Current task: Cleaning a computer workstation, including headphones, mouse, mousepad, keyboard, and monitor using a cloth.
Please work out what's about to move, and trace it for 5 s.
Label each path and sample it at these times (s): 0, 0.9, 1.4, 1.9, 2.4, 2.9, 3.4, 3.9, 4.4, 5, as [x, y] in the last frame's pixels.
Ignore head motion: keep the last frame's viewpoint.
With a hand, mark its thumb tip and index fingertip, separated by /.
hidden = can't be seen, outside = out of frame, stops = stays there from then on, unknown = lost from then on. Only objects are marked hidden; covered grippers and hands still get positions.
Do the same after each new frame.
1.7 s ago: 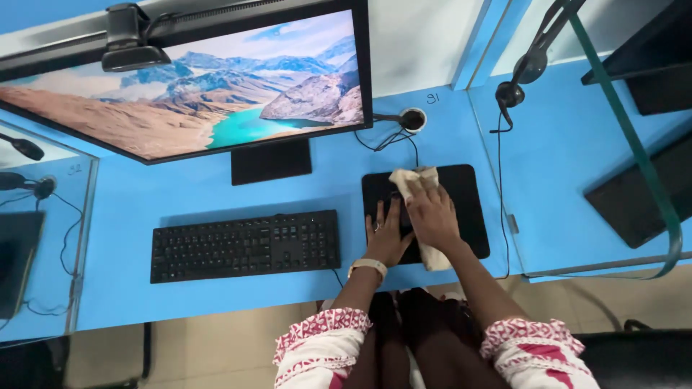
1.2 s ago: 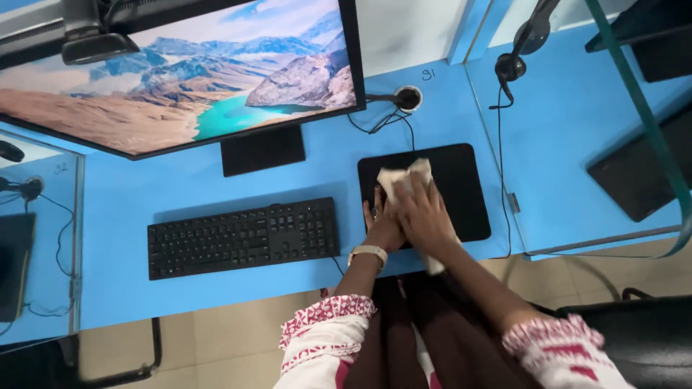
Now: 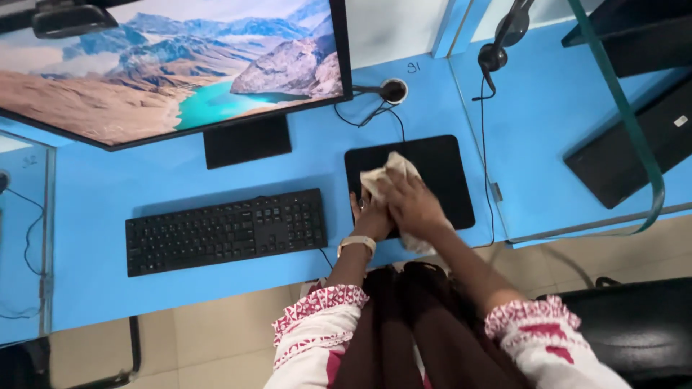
beige cleaning cloth: [394, 186] [408, 195] [401, 196] [400, 178] [401, 179] [397, 184] [401, 192] [401, 188] [405, 179] [403, 182]
left hand: [397, 222]/[389, 191] [396, 217]/[387, 187] [387, 215]/[386, 183] [381, 219]/[385, 182] [379, 223]/[388, 183] [381, 218]/[385, 185] [390, 222]/[390, 187] [388, 223]/[389, 187] [381, 226]/[388, 185] [389, 221]/[391, 189]
right hand: [388, 202]/[380, 180] [403, 210]/[403, 179] [392, 220]/[384, 191] [387, 186]/[390, 156] [390, 185]/[392, 158] [388, 197]/[390, 169] [392, 216]/[389, 186] [389, 212]/[386, 188] [393, 187]/[393, 160] [390, 195]/[394, 166]

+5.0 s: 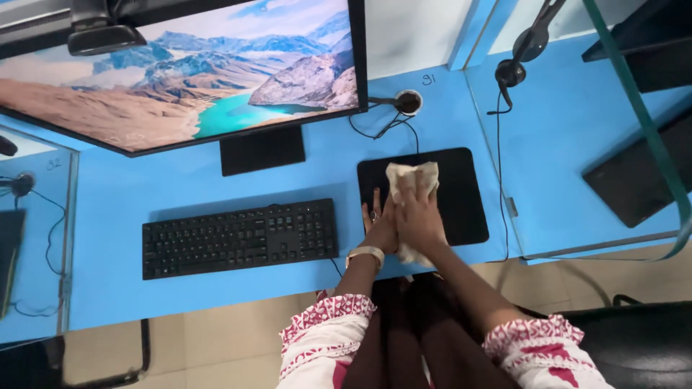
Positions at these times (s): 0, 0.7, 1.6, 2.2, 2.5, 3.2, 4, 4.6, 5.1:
beige cleaning cloth: [412, 192] [405, 201] [357, 272] [364, 235] [370, 240] [299, 204] [140, 233] [143, 281] [165, 188]
black keyboard: [239, 239] [239, 239] [242, 257] [255, 238] [261, 245] [247, 248] stops
left hand: [397, 231]/[399, 198] [397, 236]/[398, 198] [195, 254]/[194, 245] [140, 251]/[170, 251] [155, 250]/[178, 263] [114, 250]/[107, 243] [107, 262]/[106, 252] [31, 268]/[57, 250] [92, 249]/[87, 240]
right hand: [398, 206]/[404, 177] [398, 225]/[400, 196] [356, 236]/[348, 236] [367, 199]/[372, 202] [366, 203]/[380, 204] [284, 195]/[293, 180] [156, 235]/[135, 231] [120, 298]/[111, 288] [167, 193]/[162, 168]

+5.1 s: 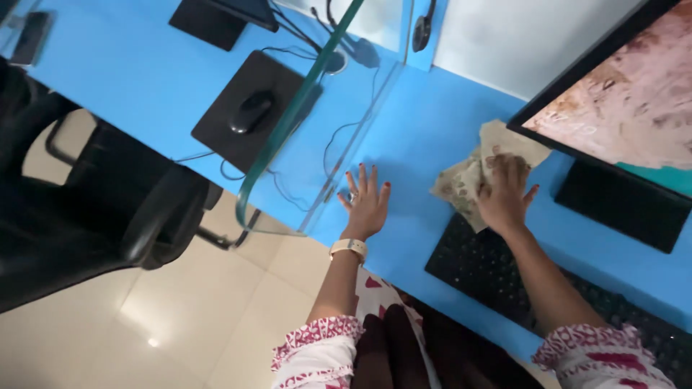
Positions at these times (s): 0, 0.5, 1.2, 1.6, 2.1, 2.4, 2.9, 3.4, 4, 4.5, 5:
beige cleaning cloth: [484, 173] [397, 148] [562, 217] [632, 245] [517, 204] [604, 246] [553, 197] [618, 253] [562, 206] [629, 234] [538, 222]
left hand: [386, 185]/[374, 167] [394, 201]/[385, 183] [408, 206]/[372, 174] [475, 190]/[438, 159] [480, 200]/[443, 167] [482, 208]/[444, 166] stops
right hand: [484, 179]/[499, 152] [392, 189]/[393, 146] [563, 215]/[570, 206] [645, 247]/outside [516, 231]/[499, 201] [588, 258]/[585, 234] [521, 212]/[540, 177] [613, 278]/[595, 254] [523, 221]/[555, 184] [580, 240]/[634, 215] [559, 247]/[548, 221]

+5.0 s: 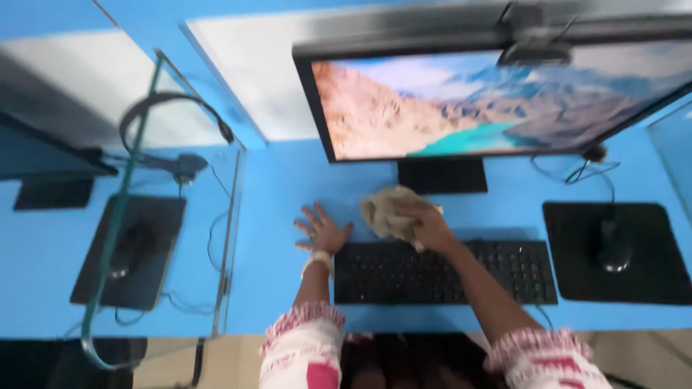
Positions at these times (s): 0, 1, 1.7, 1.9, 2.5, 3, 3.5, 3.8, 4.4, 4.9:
beige cleaning cloth: [394, 213] [487, 71] [481, 94] [473, 135] [627, 63] [672, 50] [686, 91] [582, 157] [520, 183] [391, 215]
left hand: [354, 225]/[314, 205] [409, 82]/[413, 16] [418, 92]/[416, 25] [428, 105]/[433, 28] [492, 111]/[510, 40] [488, 106]/[509, 41] [538, 93]/[547, 39] [532, 89]/[533, 48] [343, 185]/[315, 173] [358, 221]/[349, 210]
right hand: [415, 224]/[399, 209] [446, 74]/[453, 17] [432, 101]/[427, 48] [457, 146]/[447, 109] [612, 72]/[615, 32] [614, 85]/[636, 31] outside [595, 149]/[621, 136] [551, 171]/[542, 169] [391, 234]/[380, 214]

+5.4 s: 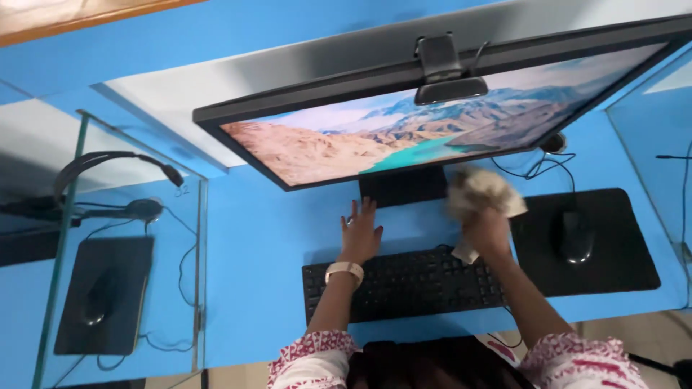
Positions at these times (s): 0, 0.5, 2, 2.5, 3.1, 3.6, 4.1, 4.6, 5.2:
beige cleaning cloth: [481, 201] [423, 194] [470, 198] [478, 190] [559, 221] [655, 179] [542, 154] [601, 147] [606, 145]
left hand: [380, 229]/[372, 202] [394, 230]/[387, 200] [392, 232]/[376, 197] [393, 231]/[378, 197] [473, 213]/[463, 196] [535, 192]/[529, 180] [542, 203]/[530, 167] [525, 199]/[518, 166] [523, 201]/[521, 166]
right hand: [466, 217]/[465, 198] [416, 216]/[397, 179] [446, 226]/[455, 198] [449, 231]/[462, 189] [565, 218]/[585, 204] [660, 198]/[680, 170] [524, 182]/[511, 161] [566, 165]/[582, 145] [579, 176]/[597, 146]

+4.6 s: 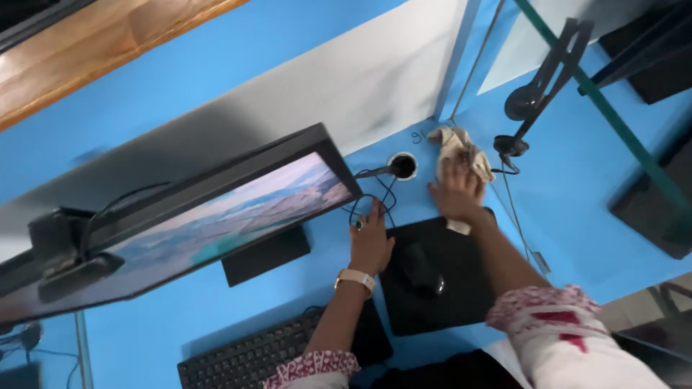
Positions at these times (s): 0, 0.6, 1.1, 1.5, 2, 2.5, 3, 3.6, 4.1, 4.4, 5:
beige cleaning cloth: [461, 162] [458, 163] [481, 285] [449, 258] [509, 274] [479, 329] [434, 337] [401, 359] [262, 337] [297, 284] [209, 311]
black wired mouse: [422, 270] [422, 270] [422, 270] [416, 282] [410, 283] stops
left hand: [393, 240]/[379, 208] [391, 245]/[380, 209] [403, 269]/[380, 241] [401, 272]/[370, 244] [392, 278]/[365, 250] [394, 324]/[369, 277] [379, 382]/[358, 305] outside/[272, 346] outside/[148, 386] outside/[155, 387] outside/[162, 381]
right hand: [433, 188]/[446, 162] [444, 199]/[452, 165] [498, 285]/[522, 264] [464, 257]/[464, 243] [514, 298]/[508, 265] [481, 360]/[477, 334] [415, 367]/[409, 340] [398, 374]/[400, 354] [278, 354]/[272, 333] [289, 319]/[286, 301] [208, 337]/[195, 322]

